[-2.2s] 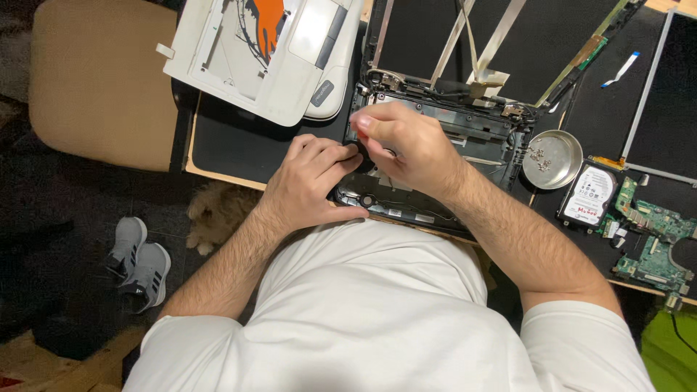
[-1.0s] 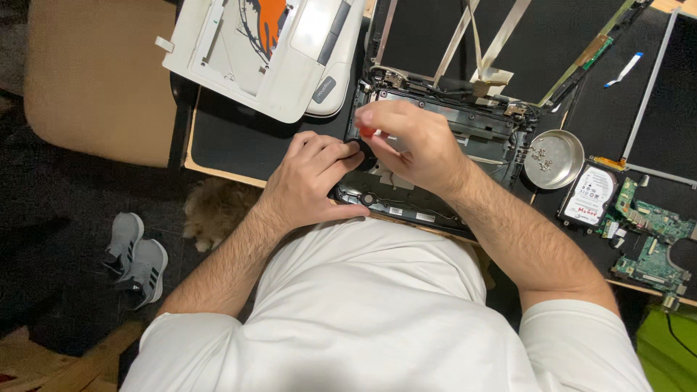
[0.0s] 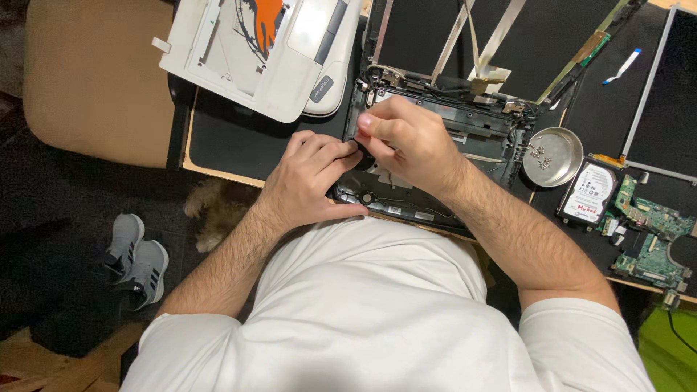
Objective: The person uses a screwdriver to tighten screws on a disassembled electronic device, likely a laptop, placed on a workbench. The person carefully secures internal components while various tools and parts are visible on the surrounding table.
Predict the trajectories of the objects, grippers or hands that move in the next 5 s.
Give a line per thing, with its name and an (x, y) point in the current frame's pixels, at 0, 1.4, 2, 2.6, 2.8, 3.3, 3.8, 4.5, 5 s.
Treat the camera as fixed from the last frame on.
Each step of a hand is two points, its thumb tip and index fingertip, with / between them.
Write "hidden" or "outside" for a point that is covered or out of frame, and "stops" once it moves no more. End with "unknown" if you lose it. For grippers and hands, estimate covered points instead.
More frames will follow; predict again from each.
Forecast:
red-orange handled screwdriver: (363, 131) (360, 133) (365, 130) (365, 130) (364, 133) (366, 127) (363, 130) (367, 126) (420, 109)
right hand: (362, 129)/(358, 121) (364, 132)/(351, 125) (363, 132)/(361, 121) (363, 129)/(367, 118) (360, 130)/(357, 122) (365, 127)/(367, 117) (363, 131)/(366, 123) (360, 127)/(368, 116) (401, 122)/(432, 91)

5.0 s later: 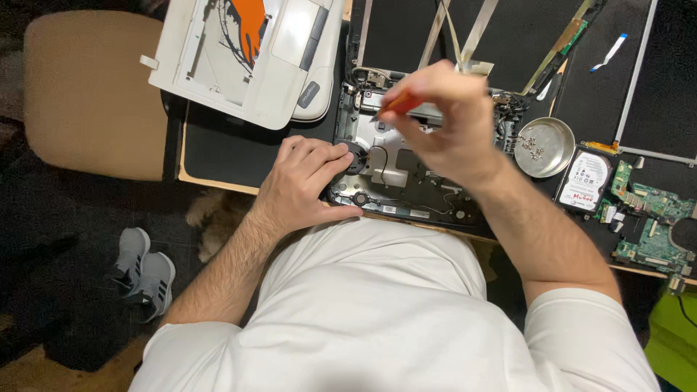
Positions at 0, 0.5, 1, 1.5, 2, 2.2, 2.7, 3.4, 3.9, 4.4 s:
red-orange handled screwdriver: (401, 103) (469, 97) (494, 96) (470, 127) (468, 125) (436, 119) (389, 114) (391, 118) (386, 126) (383, 131)
left hand: (366, 210)/(349, 159) (366, 212)/(348, 158) (367, 211)/(350, 158) (367, 211)/(349, 160) (365, 215)/(336, 170) (368, 219)/(338, 168) (363, 163)/(355, 156) (348, 155)/(343, 162) (351, 158)/(349, 161) (351, 159)/(351, 161)
right hand: (385, 118)/(410, 85) (449, 108)/(493, 78) (476, 101)/(524, 67) (456, 147)/(482, 106) (452, 145)/(488, 99) (419, 138)/(454, 89) (375, 130)/(402, 85) (377, 132)/(408, 98) (374, 140)/(407, 100) (371, 145)/(402, 104)

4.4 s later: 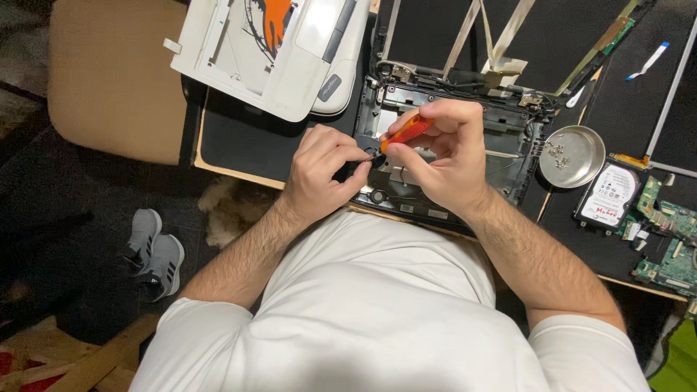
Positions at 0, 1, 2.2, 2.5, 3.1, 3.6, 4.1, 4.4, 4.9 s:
red-orange handled screwdriver: (405, 132) (396, 143) (378, 150) (376, 151) (376, 151) (390, 142) (387, 143) (382, 146) (377, 151)
left hand: (369, 159)/(368, 160) (366, 153)/(365, 157) (364, 190)/(354, 176) (364, 189)/(355, 176) (365, 187)/(358, 171) (362, 185)/(358, 168) (359, 183)/(359, 168) (357, 186)/(355, 173) (358, 185)/(356, 174)
right hand: (391, 145)/(427, 106) (381, 154)/(410, 126) (366, 158)/(387, 135) (366, 159)/(383, 136) (368, 159)/(382, 139) (379, 152)/(403, 122) (375, 153)/(399, 123) (371, 156)/(392, 127) (367, 159)/(387, 135)

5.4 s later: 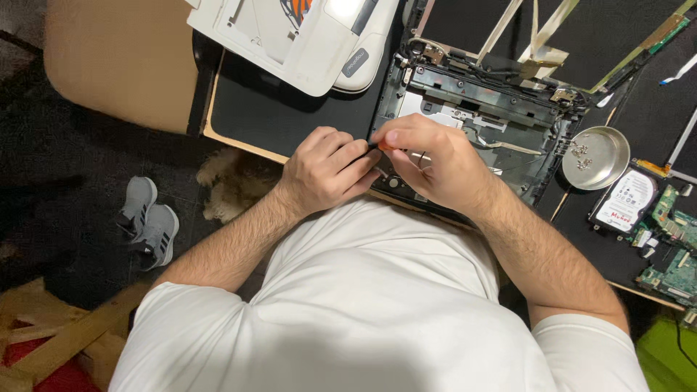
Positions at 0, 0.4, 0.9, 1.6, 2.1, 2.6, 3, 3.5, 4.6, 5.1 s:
right hand: (385, 145)/(387, 135) (383, 143)/(378, 126) (378, 143)/(374, 130) (380, 145)/(375, 137) (377, 148)/(374, 138) (384, 145)/(386, 139) (381, 147)/(383, 144) (381, 149)/(382, 142) (380, 139)/(372, 130) (379, 144)/(370, 136)

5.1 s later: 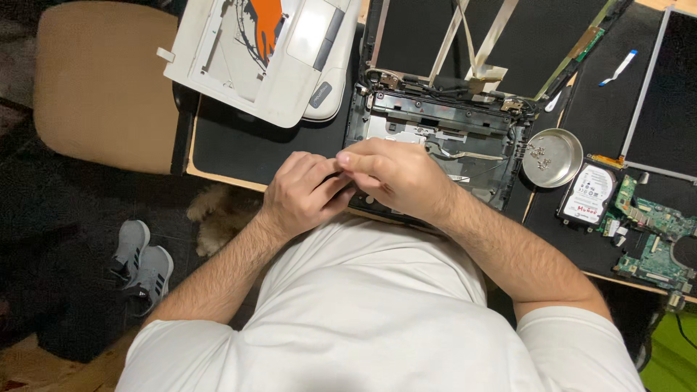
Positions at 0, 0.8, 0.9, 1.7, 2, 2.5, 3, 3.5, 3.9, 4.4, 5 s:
right hand: (345, 166)/(335, 160) (350, 168)/(339, 161) (350, 166)/(337, 161) (345, 164)/(339, 153) (343, 167)/(329, 159) (350, 162)/(342, 149) (349, 168)/(339, 166) (352, 167)/(350, 161) (353, 167)/(354, 160) (345, 168)/(338, 165) (347, 173)/(343, 171)

